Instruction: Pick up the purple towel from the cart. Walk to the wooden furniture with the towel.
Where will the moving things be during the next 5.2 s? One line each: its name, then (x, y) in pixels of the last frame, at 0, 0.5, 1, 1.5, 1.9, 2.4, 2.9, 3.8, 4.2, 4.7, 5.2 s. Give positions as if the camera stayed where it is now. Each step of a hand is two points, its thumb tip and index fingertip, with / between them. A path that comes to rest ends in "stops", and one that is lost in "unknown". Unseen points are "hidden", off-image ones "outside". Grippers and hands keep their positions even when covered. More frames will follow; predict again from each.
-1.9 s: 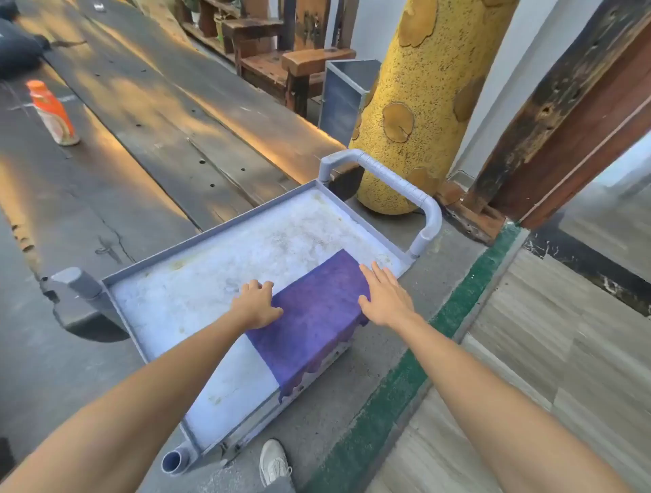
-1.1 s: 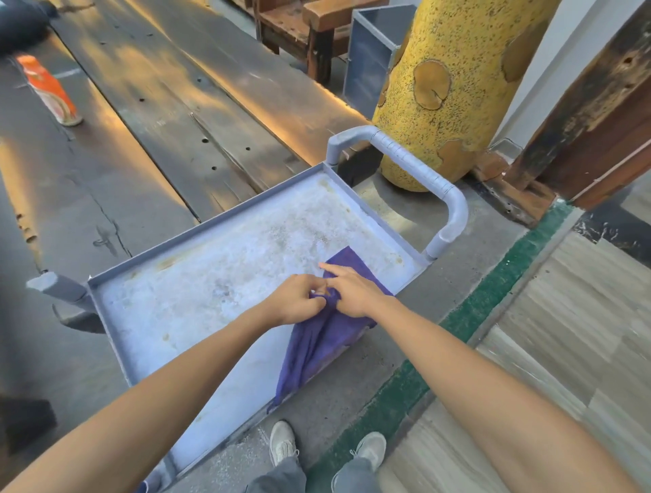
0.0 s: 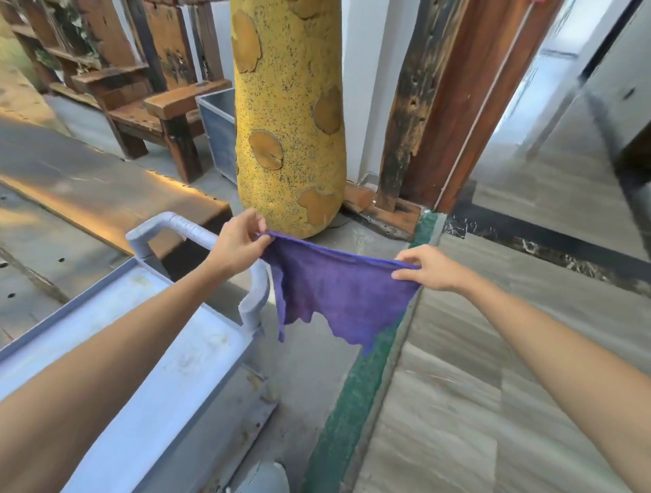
purple towel: (341, 290) (368, 221) (372, 196) (376, 180) (357, 171) (317, 168) (285, 139) (172, 91) (146, 80) (113, 47) (89, 30)
left hand: (263, 238)/(259, 237) (315, 186)/(311, 194) (367, 157)/(369, 168) (385, 148)/(383, 158) (354, 146)/(366, 148) (300, 149)/(302, 145) (261, 126)/(263, 125) (151, 80)/(154, 85) (121, 62)/(123, 68) (92, 32)/(94, 41) (69, 10)/(71, 15)
right hand: (392, 277)/(394, 275) (423, 192)/(417, 201) (382, 161)/(379, 165) (382, 157)/(368, 149) (369, 176)/(368, 170) (342, 154)/(348, 149) (296, 123)/(297, 120) (182, 78)/(179, 78) (149, 61)/(146, 62) (123, 37)/(120, 37) (101, 18)/(98, 17)

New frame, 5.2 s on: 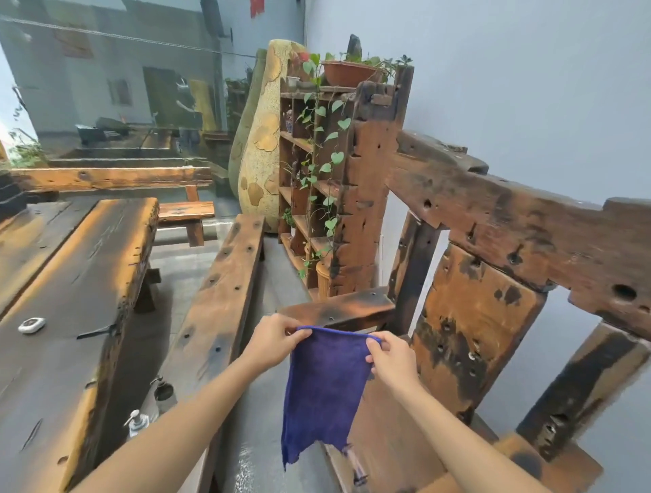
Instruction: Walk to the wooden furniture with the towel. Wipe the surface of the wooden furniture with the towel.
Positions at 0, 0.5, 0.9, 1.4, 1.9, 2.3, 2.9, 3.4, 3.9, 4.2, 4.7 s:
purple towel: (325, 388) (347, 276) (362, 215) (387, 163) (411, 160) (412, 162) (410, 162) (405, 161) (407, 159) (414, 166) (425, 172)
left hand: (307, 330)/(304, 345) (330, 241)/(332, 248) (352, 191)/(354, 194) (385, 135)/(391, 135) (421, 123)/(426, 110) (427, 121)/(428, 140) (433, 127)/(434, 141) (421, 122)/(426, 138) (427, 125)/(422, 142) (437, 132)/(432, 146) (448, 136)/(449, 146)
right hand: (371, 344)/(365, 343) (374, 251)/(369, 251) (385, 203)/(380, 200) (402, 153)/(406, 145) (419, 132)/(423, 129) (417, 134)/(420, 135) (398, 140)/(410, 138) (395, 145)/(411, 135) (396, 138)/(404, 137) (406, 146)/(420, 138) (417, 150)/(442, 137)

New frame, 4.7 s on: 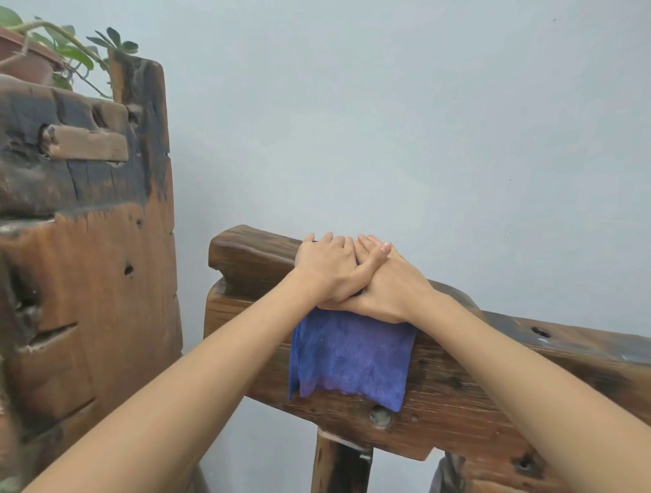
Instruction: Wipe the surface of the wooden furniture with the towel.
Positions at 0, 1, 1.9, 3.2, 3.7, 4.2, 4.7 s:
purple towel: (352, 346) (409, 365) (439, 360) (287, 320) (302, 330) (415, 377) (517, 418)
left hand: (386, 251)/(347, 254) (476, 287)/(442, 284) (462, 270)/(412, 286) (269, 219)/(263, 223) (300, 237)/(279, 237) (462, 302)/(412, 262) (566, 333)/(487, 329)
right hand: (320, 302)/(334, 242) (411, 312)/(420, 281) (402, 310)/(385, 290) (224, 265)/(215, 244) (244, 274)/(243, 233) (391, 315)/(407, 260) (483, 355)/(475, 305)

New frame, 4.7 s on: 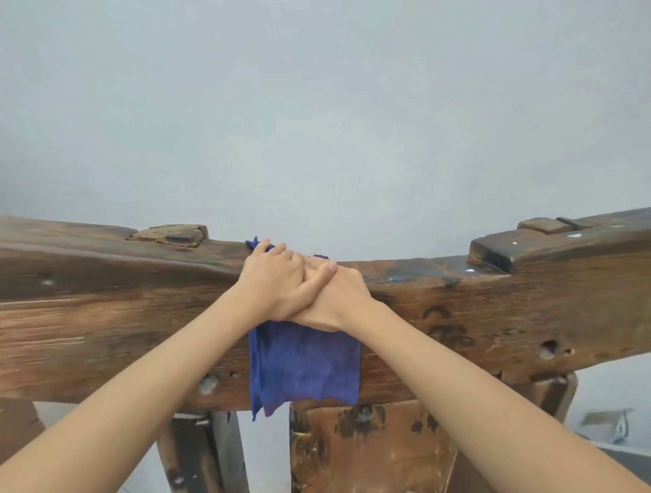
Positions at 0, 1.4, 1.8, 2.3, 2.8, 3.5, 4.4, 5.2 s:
purple towel: (305, 351) (333, 356) (331, 340) (330, 347) (359, 345) (368, 344) (382, 331) (397, 328)
left hand: (332, 268)/(294, 278) (328, 300)/(297, 272) (304, 343)/(293, 272) (330, 336)/(301, 270) (354, 337)/(333, 277) (397, 259)/(356, 285) (391, 241)/(377, 257) (394, 243)/(380, 253)
right hand: (268, 303)/(274, 259) (302, 341)/(304, 262) (291, 323)/(292, 276) (299, 312)/(306, 269) (331, 322)/(334, 270) (369, 273)/(363, 276) (373, 258)/(360, 260) (392, 257)/(384, 260)

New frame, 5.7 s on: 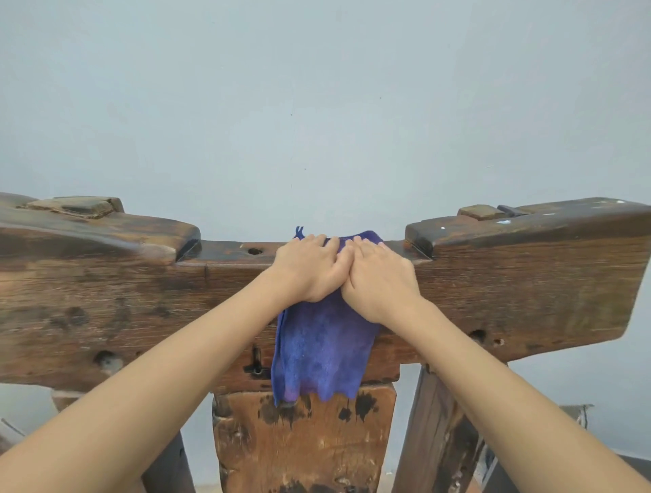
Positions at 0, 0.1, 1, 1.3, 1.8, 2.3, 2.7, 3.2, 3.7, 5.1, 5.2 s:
purple towel: (323, 333) (326, 334) (346, 322) (344, 321) (358, 309) (349, 320) (341, 324) (346, 320) (352, 320) (269, 320) (280, 318)
left hand: (335, 244)/(327, 241) (348, 247)/(339, 238) (351, 232)/(348, 250) (351, 232)/(353, 250) (362, 228)/(358, 250) (366, 233)/(366, 253) (349, 228)/(350, 254) (353, 233)/(353, 253) (368, 221)/(356, 249) (289, 225)/(262, 249) (304, 224)/(277, 251)
right hand: (349, 264)/(351, 245) (357, 270)/(363, 242) (351, 245)/(351, 249) (351, 243)/(355, 243) (362, 238)/(366, 248) (376, 246)/(376, 245) (375, 257)/(393, 257) (357, 249)/(365, 255) (349, 241)/(348, 248) (245, 247)/(251, 246) (257, 245)/(259, 246)

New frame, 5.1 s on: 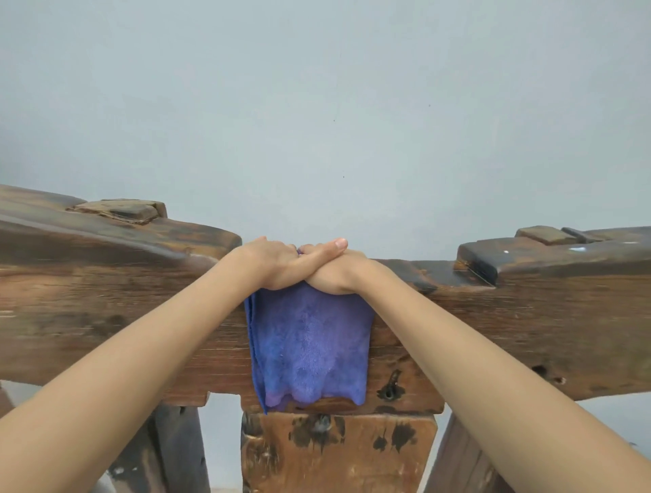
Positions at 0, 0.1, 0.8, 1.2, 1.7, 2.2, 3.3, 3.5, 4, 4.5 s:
purple towel: (310, 341) (323, 339) (409, 338) (406, 339) (407, 331) (417, 332) (491, 314) (503, 320) (508, 323) (489, 310)
left hand: (342, 242)/(303, 262) (358, 242)/(319, 265) (460, 238)/(432, 254) (423, 219)/(407, 266) (390, 250)/(398, 242) (398, 249)/(417, 214) (453, 237)/(436, 215) (477, 217)/(472, 230) (539, 214)/(515, 234) (514, 207)/(498, 219)
right hand: (289, 260)/(292, 258) (303, 260)/(301, 259) (409, 259)/(391, 257) (411, 256)/(412, 259) (419, 258)/(406, 252) (444, 274)/(451, 228) (512, 212)/(499, 207) (493, 232)/(495, 250) (506, 244)/(479, 243) (494, 234)/(468, 225)

